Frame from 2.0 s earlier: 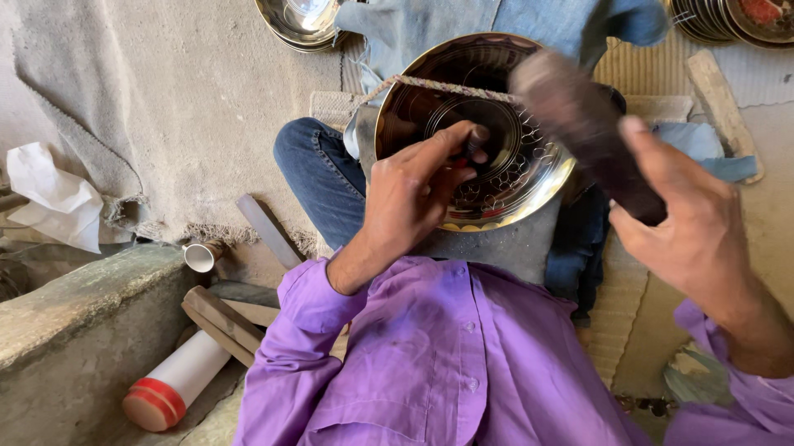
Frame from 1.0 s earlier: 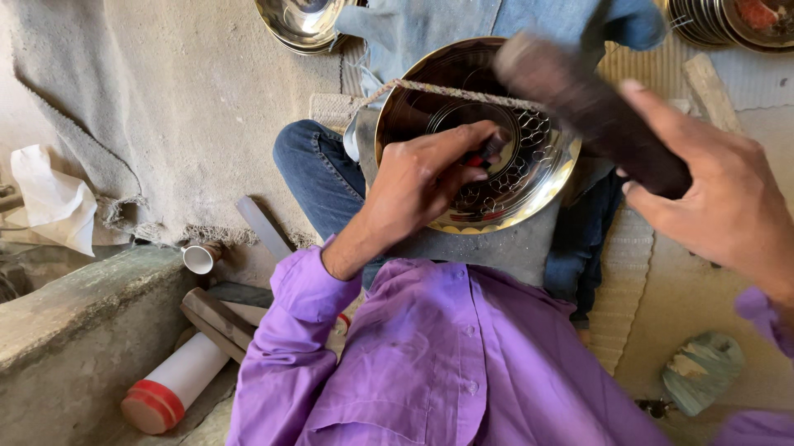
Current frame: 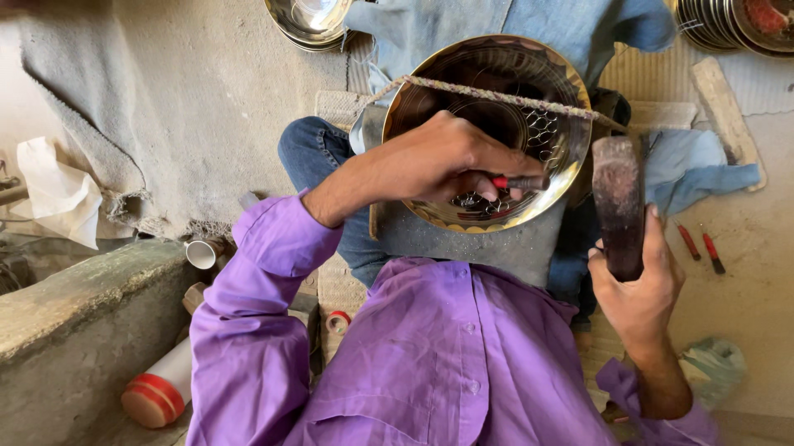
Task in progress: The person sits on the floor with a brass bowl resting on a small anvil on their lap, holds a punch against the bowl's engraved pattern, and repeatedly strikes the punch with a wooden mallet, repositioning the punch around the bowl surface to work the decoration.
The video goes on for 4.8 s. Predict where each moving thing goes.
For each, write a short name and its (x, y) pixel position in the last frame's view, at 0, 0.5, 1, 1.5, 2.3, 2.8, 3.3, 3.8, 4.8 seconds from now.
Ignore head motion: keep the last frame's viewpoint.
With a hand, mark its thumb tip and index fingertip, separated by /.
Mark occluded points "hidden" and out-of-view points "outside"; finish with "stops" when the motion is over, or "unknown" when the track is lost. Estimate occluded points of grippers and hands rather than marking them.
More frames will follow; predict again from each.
dark wooden mallet: (619, 204) (634, 230) (679, 214) (716, 242) (711, 211) (623, 216) (642, 197) (704, 187) (689, 244)
metal punch with red band: (519, 182) (519, 189) hidden hidden hidden (451, 163) (436, 121) (465, 149) (531, 201)
left hand: (493, 200)/(541, 168) (491, 203)/(546, 181) (375, 328)/(408, 322) outside/(360, 444) unknown
right hand: (599, 249)/(654, 204) (596, 253)/(640, 228) (599, 240)/(652, 224) (597, 221)/(680, 209) (598, 235)/(665, 195) (537, 284)/(574, 218) (539, 269)/(589, 200) (584, 239)/(652, 192) (612, 278)/(708, 251)

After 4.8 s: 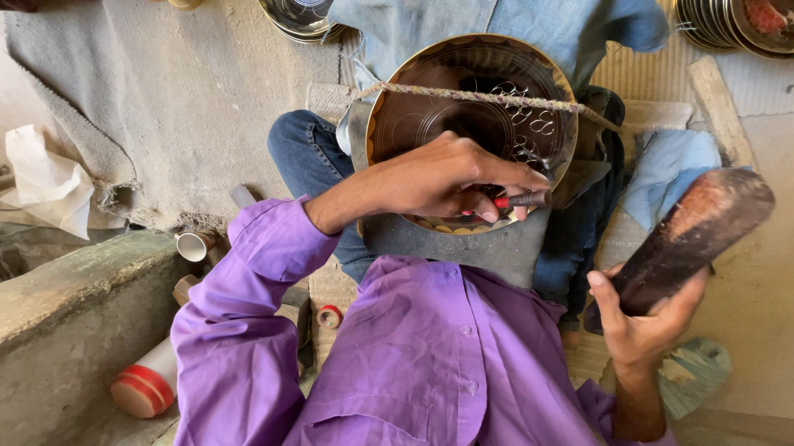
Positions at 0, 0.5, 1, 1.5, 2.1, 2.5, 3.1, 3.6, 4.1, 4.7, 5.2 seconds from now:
dark wooden mallet: (680, 245) (700, 308) (597, 215) (636, 143) (551, 143) (528, 111) (533, 134) (549, 111) (555, 144) (617, 207) (636, 200)
metal punch with red band: (521, 201) (520, 207) (513, 199) (490, 172) (427, 171) (406, 180) (430, 176) (447, 165) (462, 170) (504, 195) (496, 191)
left hand: (495, 218)/(549, 182) (489, 214)/(554, 190) (492, 218)/(541, 175) (475, 194)/(500, 140) (451, 183)/(424, 143) (435, 186)/(395, 164) (447, 185)/(421, 149) (460, 189)/(446, 141) (464, 194)/(467, 140) (480, 217)/(528, 171) (474, 213)/(519, 167)
right hand: (602, 277)/(698, 253) (637, 296)/(768, 299) (593, 262)/(631, 220) (613, 225)/(644, 140) (600, 197)/(578, 116) (610, 163)/(574, 72) (633, 151)/(545, 93) (626, 183)/(570, 91) (628, 200)/(601, 109) (589, 256)/(658, 208) (585, 257)/(617, 213)

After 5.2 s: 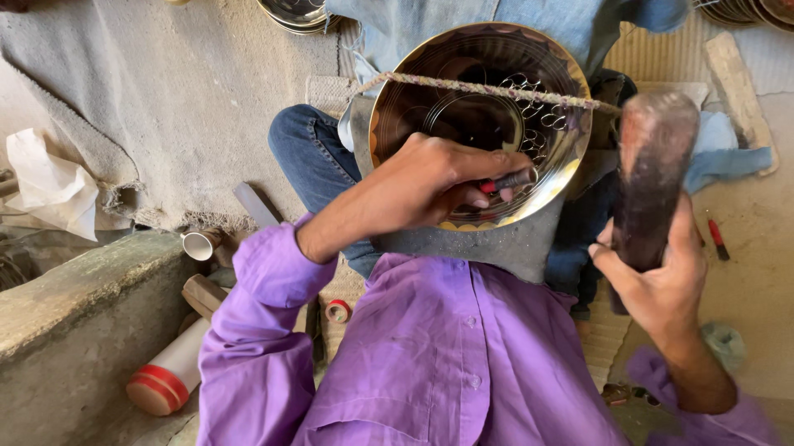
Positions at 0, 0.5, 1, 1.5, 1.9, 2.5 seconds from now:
dark wooden mallet: (649, 186) (560, 143) (536, 125) (550, 91) (629, 50) (561, 127)
metal punch with red band: (504, 182) (460, 158) (430, 166) (428, 166) (429, 166) (458, 162)
left hand: (481, 205)/(527, 157) (458, 177)/(461, 122) (453, 173)/(420, 139) (456, 176)/(418, 149) (457, 175)/(418, 150) (472, 180)/(452, 138)
right hand: (596, 246)/(629, 201) (628, 195)/(601, 110) (643, 161)/(561, 95) (661, 131)/(588, 70) (621, 102)/(618, 30) (660, 157)/(591, 78)

